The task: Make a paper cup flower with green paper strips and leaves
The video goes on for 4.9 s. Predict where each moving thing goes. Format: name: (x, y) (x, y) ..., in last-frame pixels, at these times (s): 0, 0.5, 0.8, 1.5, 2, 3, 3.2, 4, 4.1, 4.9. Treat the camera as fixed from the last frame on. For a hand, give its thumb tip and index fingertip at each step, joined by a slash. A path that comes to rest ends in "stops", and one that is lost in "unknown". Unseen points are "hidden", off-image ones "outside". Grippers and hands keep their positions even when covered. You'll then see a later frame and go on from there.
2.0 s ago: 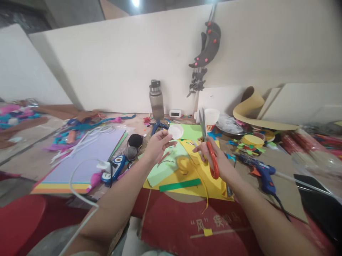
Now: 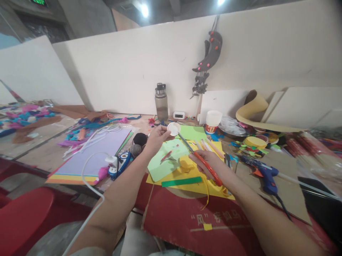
white paper cup bottom: (174, 129) (173, 129) (174, 129) (174, 130) (173, 128) (173, 126) (173, 126) (174, 126) (174, 126) (164, 120)
left hand: (173, 130)/(170, 131) (173, 131)/(169, 131) (173, 131)/(169, 132) (174, 131)/(169, 132) (172, 130)/(168, 131) (172, 130)/(166, 129) (172, 130)/(167, 129) (173, 131)/(168, 130) (173, 131)/(168, 130) (162, 123)/(161, 124)

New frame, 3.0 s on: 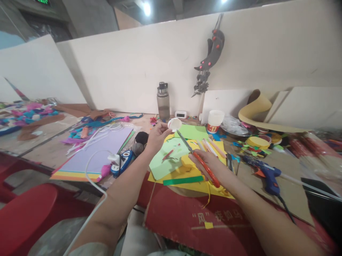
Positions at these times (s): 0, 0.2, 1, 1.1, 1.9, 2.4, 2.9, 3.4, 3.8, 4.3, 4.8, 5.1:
red and yellow handled scissors: (196, 155) (196, 155) (196, 155) (196, 155) (196, 154) (195, 153) (196, 151) stops
white paper cup bottom: (175, 125) (175, 125) (176, 126) (176, 126) (166, 119) (170, 120) (174, 128) (174, 134) stops
left hand: (174, 129)/(168, 128) (174, 129)/(169, 128) (175, 130)/(170, 129) (175, 130)/(170, 129) (164, 122)/(163, 123) (169, 125)/(165, 127) (176, 133)/(170, 127) (176, 130)/(171, 132) (178, 131)/(173, 132) (178, 131)/(174, 129) stops

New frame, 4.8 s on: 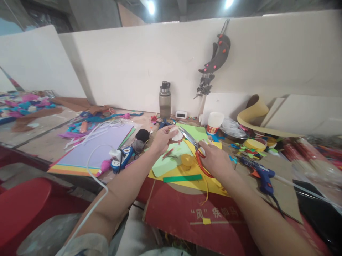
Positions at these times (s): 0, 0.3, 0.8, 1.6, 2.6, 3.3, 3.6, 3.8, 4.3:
red and yellow handled scissors: (198, 148) (198, 149) (198, 150) (205, 146) (201, 144) stops
white paper cup bottom: (176, 134) (175, 134) (174, 134) (174, 135) (189, 148) (190, 146) (190, 146) (185, 141) (172, 131)
left hand: (181, 130)/(177, 128) (180, 131)/(177, 129) (178, 132)/(178, 131) (177, 130)/(174, 129) (195, 143)/(193, 144) (195, 143)/(193, 142) (193, 141)/(190, 139) (189, 135)/(185, 135) (179, 131)/(175, 126)
right hand: (200, 152)/(198, 146) (200, 152)/(198, 147) (200, 153)/(196, 148) (198, 147)/(199, 144) (192, 149)/(198, 140) (192, 148)/(197, 140) (193, 148)/(197, 139) (194, 147)/(197, 139) (205, 150)/(200, 142)

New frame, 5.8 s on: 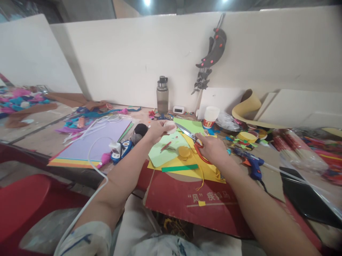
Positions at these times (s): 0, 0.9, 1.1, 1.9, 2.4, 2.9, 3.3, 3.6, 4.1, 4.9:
red and yellow handled scissors: (196, 140) (195, 139) (195, 139) (195, 140) (196, 139) (195, 139) (199, 139) (194, 143) (193, 146) (191, 146)
white paper cup bottom: (169, 127) (169, 128) (169, 128) (170, 130) (170, 129) (169, 128) (170, 122) (170, 122) (171, 122) (173, 121)
left hand: (177, 127)/(173, 127) (174, 124)/(172, 128) (175, 124)/(173, 129) (176, 127)/(173, 131) (174, 126)/(174, 127) (174, 124)/(173, 126) (174, 121)/(170, 120) (173, 122)/(170, 122) (173, 120)/(172, 119) (176, 121)/(175, 119)
right hand: (198, 143)/(195, 137) (197, 142)/(195, 135) (197, 143)/(196, 136) (198, 144)/(195, 140) (197, 142)/(196, 136) (197, 143)/(195, 138) (195, 145)/(193, 136) (186, 148)/(188, 145) (186, 146)/(185, 146) (184, 147)/(185, 151)

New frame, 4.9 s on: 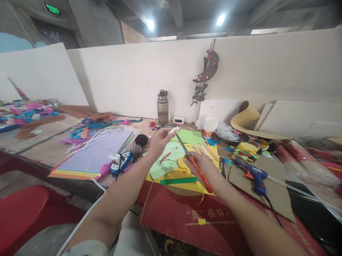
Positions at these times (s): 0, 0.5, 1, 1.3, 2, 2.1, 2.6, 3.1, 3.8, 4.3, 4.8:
red and yellow handled scissors: (191, 158) (191, 158) (191, 159) (192, 158) (196, 148) (195, 148) (195, 151) stops
white paper cup bottom: (173, 132) (173, 132) (174, 133) (173, 133) (168, 135) (170, 135) (170, 136) stops
right hand: (183, 158)/(185, 162) (184, 159)/(184, 162) (185, 159)/(185, 162) (182, 160)/(184, 163) (191, 153)/(193, 145) (190, 154)/(193, 146) (200, 154)/(196, 151) stops

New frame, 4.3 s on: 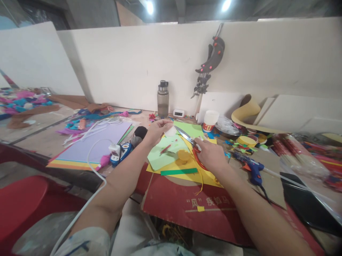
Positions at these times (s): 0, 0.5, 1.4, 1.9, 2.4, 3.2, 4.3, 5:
red and yellow handled scissors: (194, 144) (195, 144) (199, 151) (200, 159) stops
white paper cup bottom: (170, 130) (170, 130) (175, 140) (183, 146) (184, 148) (178, 140) (178, 139) (176, 135)
dark green paper strip: (179, 171) (179, 171) (179, 171) (179, 171) (179, 171) (179, 171) (179, 170) (173, 164)
left hand: (173, 125)/(171, 123) (173, 126)/(171, 125) (181, 136)/(178, 135) (190, 143)/(187, 136) (192, 146)/(189, 137) (182, 136)/(180, 133) (181, 136)/(180, 134) (178, 133)/(177, 131)
right hand: (198, 147)/(195, 143) (197, 146)/(196, 144) (196, 152)/(197, 148) (192, 144)/(187, 137) (194, 145)/(192, 148) (180, 178)/(181, 181) (188, 176)/(185, 166) (187, 169)/(183, 167)

